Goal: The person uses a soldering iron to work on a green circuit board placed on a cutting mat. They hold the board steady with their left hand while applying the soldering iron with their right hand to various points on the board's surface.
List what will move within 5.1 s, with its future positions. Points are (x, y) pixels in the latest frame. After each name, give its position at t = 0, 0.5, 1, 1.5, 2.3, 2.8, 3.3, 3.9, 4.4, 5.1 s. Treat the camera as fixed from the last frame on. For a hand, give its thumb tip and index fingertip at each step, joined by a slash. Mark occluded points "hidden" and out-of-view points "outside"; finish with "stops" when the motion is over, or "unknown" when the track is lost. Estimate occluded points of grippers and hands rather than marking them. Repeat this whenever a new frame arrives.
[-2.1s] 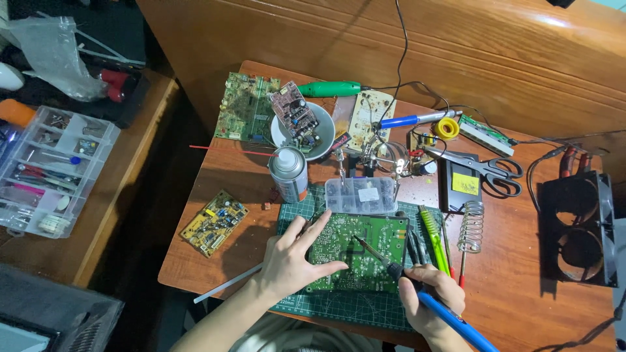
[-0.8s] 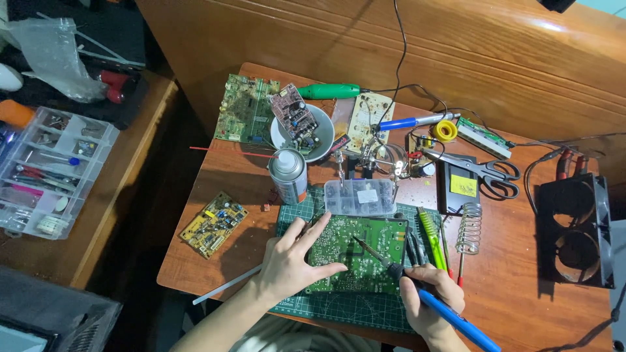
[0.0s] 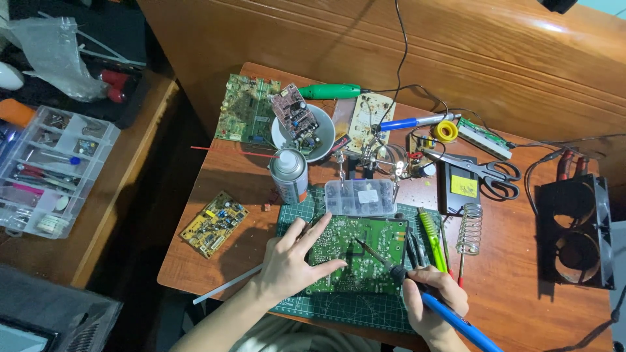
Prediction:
right hand: (408, 279)/(413, 279) (399, 282)/(407, 279) (407, 285)/(413, 280) (410, 289)/(414, 283) (426, 285)/(428, 281) (406, 281)/(412, 281) stops

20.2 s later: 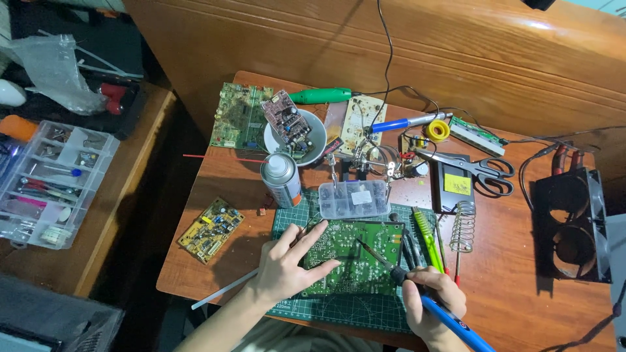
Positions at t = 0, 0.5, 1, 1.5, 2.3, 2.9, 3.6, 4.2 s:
blue-handled soldering iron: (424, 300) (422, 300) (424, 301) (423, 300) (425, 303) (423, 304) (418, 303) (457, 299)
large green circuit board: (351, 258) (351, 258) (351, 258) (350, 258) (352, 258) (352, 259) (351, 258) (339, 247)
left hand: (338, 262)/(323, 224) (338, 263)/(324, 224) (338, 262)/(323, 223) (338, 261)/(324, 223) (339, 263)/(325, 225) (339, 264)/(326, 229) (339, 264)/(325, 227) (322, 249)/(307, 213)
right hand: (406, 281)/(411, 279) (407, 283)/(411, 281) (406, 283)/(410, 280) (406, 283)/(411, 283) (408, 284)/(413, 284) (404, 286)/(408, 280) (401, 285)/(406, 285) (448, 276)/(446, 277)

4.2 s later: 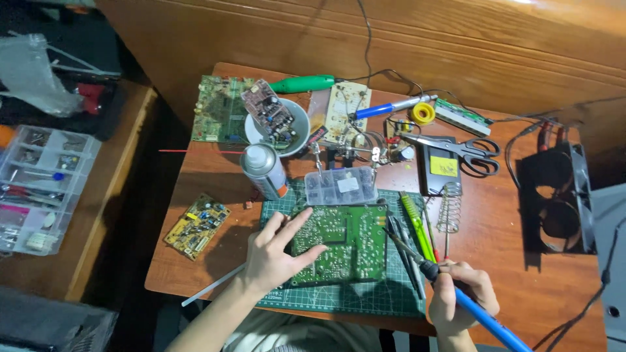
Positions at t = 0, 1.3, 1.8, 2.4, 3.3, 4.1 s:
blue-handled soldering iron: (458, 295) (457, 305) (428, 298) (422, 303) (415, 304) (417, 304)
large green circuit board: (338, 244) (332, 245) (347, 254) stops
left hand: (321, 246)/(306, 210) (320, 249)/(305, 218) (333, 258)/(321, 227) stops
right hand: (448, 272)/(447, 273) (437, 281)/(435, 282) (417, 277)/(416, 277) (411, 280)/(410, 282) (402, 286)/(405, 284) (409, 286)/(410, 283)

